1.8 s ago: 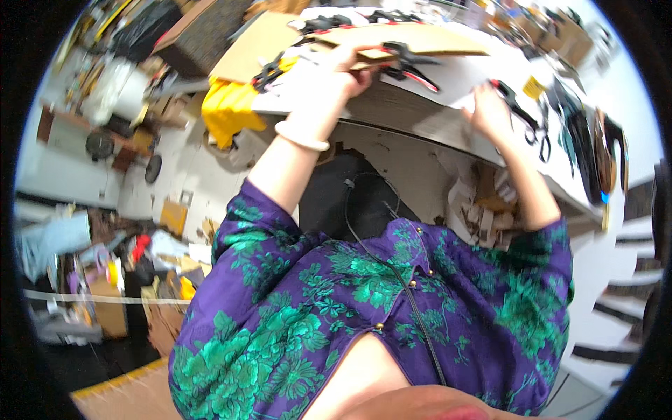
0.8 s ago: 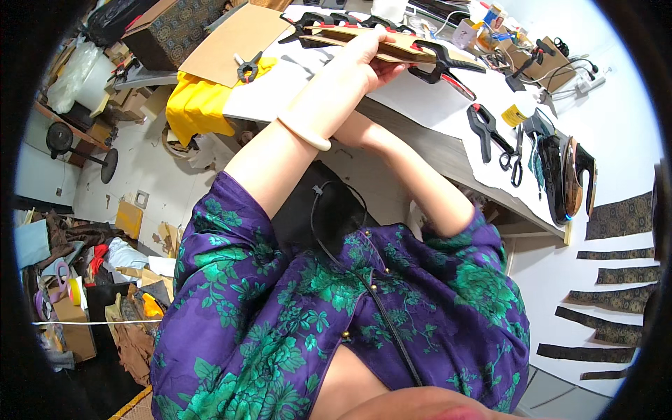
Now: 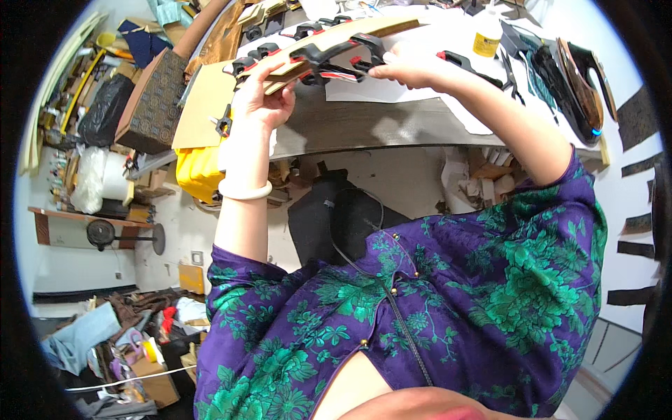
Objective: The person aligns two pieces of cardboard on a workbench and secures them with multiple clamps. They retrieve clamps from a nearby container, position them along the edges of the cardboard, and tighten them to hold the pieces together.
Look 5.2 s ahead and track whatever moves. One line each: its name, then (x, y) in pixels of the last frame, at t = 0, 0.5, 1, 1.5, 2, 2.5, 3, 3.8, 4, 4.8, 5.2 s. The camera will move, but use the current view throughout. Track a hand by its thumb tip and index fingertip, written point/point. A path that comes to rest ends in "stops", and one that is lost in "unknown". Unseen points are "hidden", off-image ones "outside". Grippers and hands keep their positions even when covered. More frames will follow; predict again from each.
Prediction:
stack of tan cardboard sheets: (320, 45) (318, 46) (317, 49) (325, 42) (298, 62) (291, 74) (286, 76) (287, 76) (287, 75) (326, 83) (326, 83)
black spring clamp with white-taped handle: (370, 52) (358, 45) (359, 52) (373, 56) (338, 77) (343, 89) (326, 98) (325, 100) (326, 99) (341, 135) (341, 135)
black spring clamp with red tips: (224, 124) (224, 124) (224, 124) (224, 124) (224, 124) (224, 124) (224, 124) (224, 124) (224, 124) (224, 124) (219, 85)
left hand: (279, 58)/(282, 65) (270, 64)/(278, 70) (273, 79)/(281, 84) (273, 73)/(282, 78) (241, 93)/(251, 100) (248, 107)/(258, 113) (251, 107)/(259, 112) (257, 107)/(264, 113) (258, 105)/(265, 111) (244, 132)/(249, 137) (220, 103)/(217, 99)
right hand: (366, 75)/(393, 79) (366, 67)/(381, 67) (365, 74)/(383, 77) (423, 22)/(429, 37) (413, 76)/(423, 65) (328, 80)/(353, 111) (321, 96)/(325, 110) (320, 93)/(333, 119) (320, 90)/(334, 120) (383, 128)/(385, 141) (379, 116)/(382, 83)

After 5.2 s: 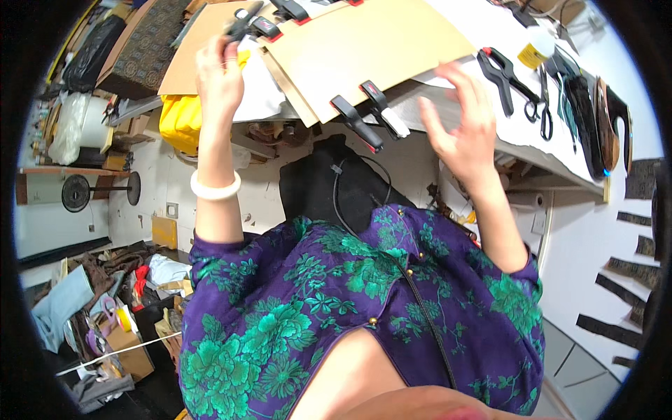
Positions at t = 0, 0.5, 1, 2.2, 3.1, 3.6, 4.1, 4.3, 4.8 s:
stack of tan cardboard sheets: (362, 47) (362, 47) (354, 23) (347, 18) (346, 44) (346, 44) (346, 44) (346, 44) hidden
black spring clamp with white-taped handle: (383, 109) (383, 109) (372, 72) (366, 56) (356, 104) (356, 104) hidden hidden hidden
black spring clamp with red tips: (242, 25) (401, 110) (429, 67) (414, 43) (406, 82) (406, 82) hidden hidden hidden
left hand: (239, 45)/(236, 40) (283, 72)/(255, 69) (300, 48)/(298, 52) (285, 36)/(286, 45) unknown
right hand: (427, 99)/(441, 70) (411, 124)/(412, 106) (434, 87)/(439, 91) (415, 44)/(419, 52) unknown

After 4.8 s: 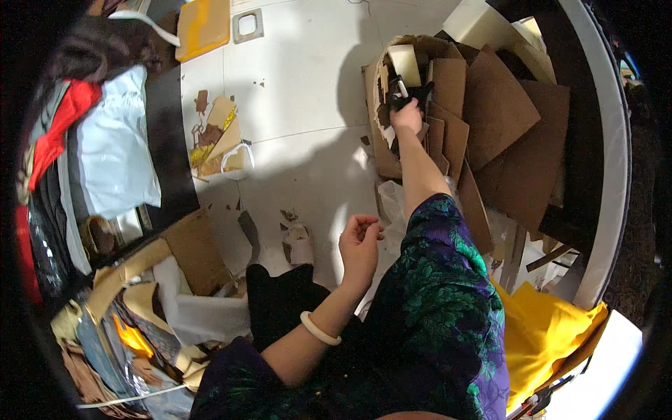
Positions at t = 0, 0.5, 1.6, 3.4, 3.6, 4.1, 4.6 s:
bunch of large black spring clamps: (404, 94) (386, 105) (345, 156) (339, 161) (333, 162) (330, 161) (334, 157)
left hand: (375, 223)/(377, 221) (349, 168)/(335, 156) (351, 176)/(360, 148) (315, 188)/(337, 168) (317, 189)/(334, 168) (316, 187)/(336, 167) (319, 183)/(336, 165)
right hand: (395, 112)/(418, 98) (383, 140)/(399, 123) (417, 133)/(429, 135) (387, 148)/(400, 143) (399, 145)/(404, 144) (409, 150)/(410, 146) (403, 180)/(402, 178)

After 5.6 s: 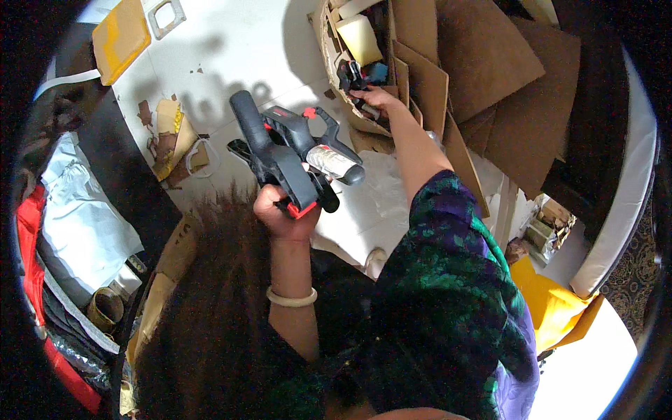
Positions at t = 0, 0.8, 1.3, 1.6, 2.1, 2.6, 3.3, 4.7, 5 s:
black spring clamp with red tips: hidden hidden hidden hidden hidden (483, 396) (483, 396) (483, 396) (490, 377)
bunch of large black spring clamps: (291, 152) (293, 147) (289, 155) (296, 168) (303, 215) (355, 349) (543, 323) (514, 398) (514, 398)
small black spring clamp with red tips: (357, 84) (351, 70) (354, 81) (368, 79) (386, 68) hidden (524, 322) (512, 363) (508, 360)
left hand: (279, 188)/(295, 166) (280, 191)/(293, 157) (280, 201)/(287, 159) (285, 206)/(304, 176) (301, 253)/(313, 226) (367, 411)/(391, 389) (545, 339)/(537, 336) (510, 381)/(513, 373) (502, 364)/(508, 364)
right hand: (350, 92)/(355, 94) (347, 82)/(352, 74) (345, 91)/(347, 82) (357, 83)/(356, 79) (381, 74)/(381, 54) unknown

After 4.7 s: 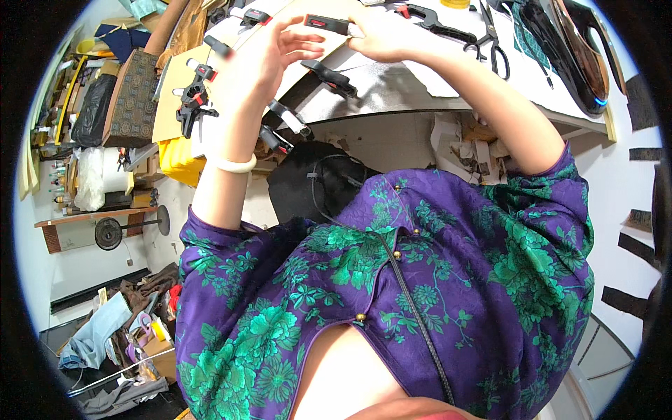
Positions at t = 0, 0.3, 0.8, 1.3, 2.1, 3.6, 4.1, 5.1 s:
stack of tan cardboard sheets: (299, 42) (294, 43) (285, 20) (292, 13) (292, 16) (287, 8) (283, 12) (288, 9)
black spring clamp with white-taped handle: (290, 119) (295, 125) (249, 99) (241, 95) (243, 101) (237, 87) (249, 87) (252, 87)
black spring clamp with red tips: (330, 78) (326, 77) (300, 48) (294, 41) (294, 45) (292, 34) (303, 36) (308, 33)
small black spring clamp with red tips: (331, 25) (356, 24) (377, 2) outside outside (374, 2) outside outside
left hand: (300, 29)/(312, 24) (290, 75)/(285, 63) (268, 60)/(273, 32) (263, 57)/(270, 32) (261, 63)/(272, 33) (262, 53)/(266, 29) (268, 56)/(272, 31) (273, 51)/(277, 27)
right hand: (342, 42)/(347, 27) (355, 42)/(369, 31) (370, 18)/(387, 26) (357, 3)/(369, 10) outside/(374, 3) outside (343, 16)/(360, 20) outside

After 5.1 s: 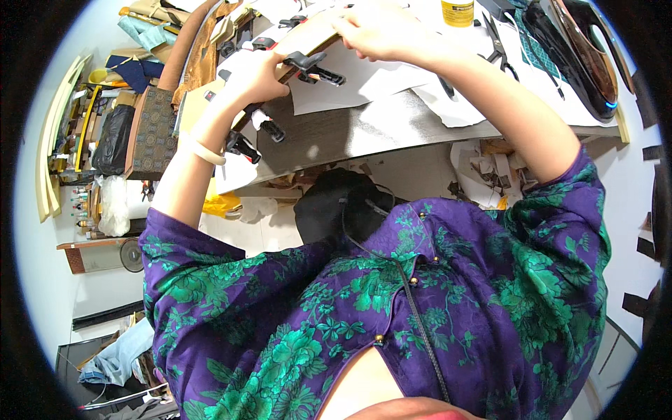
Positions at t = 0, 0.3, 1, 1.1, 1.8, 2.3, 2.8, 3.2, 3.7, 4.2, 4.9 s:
stack of tan cardboard sheets: (292, 45) (295, 45) (279, 42) (281, 46) (283, 62) (291, 61) (295, 56) (289, 60) (288, 60) (294, 65) (320, 96)
black spring clamp with white-taped handle: (267, 125) (264, 132) (243, 123) (243, 126) (278, 133) (292, 133) (300, 129) (296, 134) (293, 133) (298, 147) (345, 156)
black spring clamp with red tips: (313, 68) (311, 75) (292, 65) (292, 67) (317, 76) (331, 77) (335, 75) (328, 81) (318, 87) (325, 99) (379, 120)
small black spring clamp with red tips: (369, 13) (373, 13) (367, 10) (365, 13) (369, 19) (378, 22) (384, 22) (381, 23) (381, 23) (406, 38) (431, 56)
small black spring clamp with taped handle: (344, 31) (361, 36) (345, 26) (344, 28) (359, 39) (361, 37) (365, 32) (373, 43) (372, 42) (361, 48) (423, 76)
small black spring clamp with red tips: hidden (408, 24) (388, 35) (369, 52) (372, 82) (351, 54) (343, 52) (343, 52) (349, 59) (350, 71) (402, 95)
left hand: (283, 88)/(283, 63) (281, 92)/(284, 61) (265, 89)/(263, 65) (263, 92)/(264, 64) (284, 95)/(291, 67) (294, 94)/(298, 66) (301, 89)/(304, 66) (300, 91)/(301, 67) (295, 87)/(297, 68) (295, 94)/(292, 86) (237, 166)/(240, 167)
right hand: (338, 16)/(349, 27) outside (389, 55)/(381, 51) (380, 81)/(377, 74) (393, 91)/(394, 84) (354, 75)/(380, 86) (350, 70)/(373, 76) (342, 67)/(348, 97) (323, 81)/(339, 113) (362, 43)/(367, 64) (362, 28)/(374, 34)

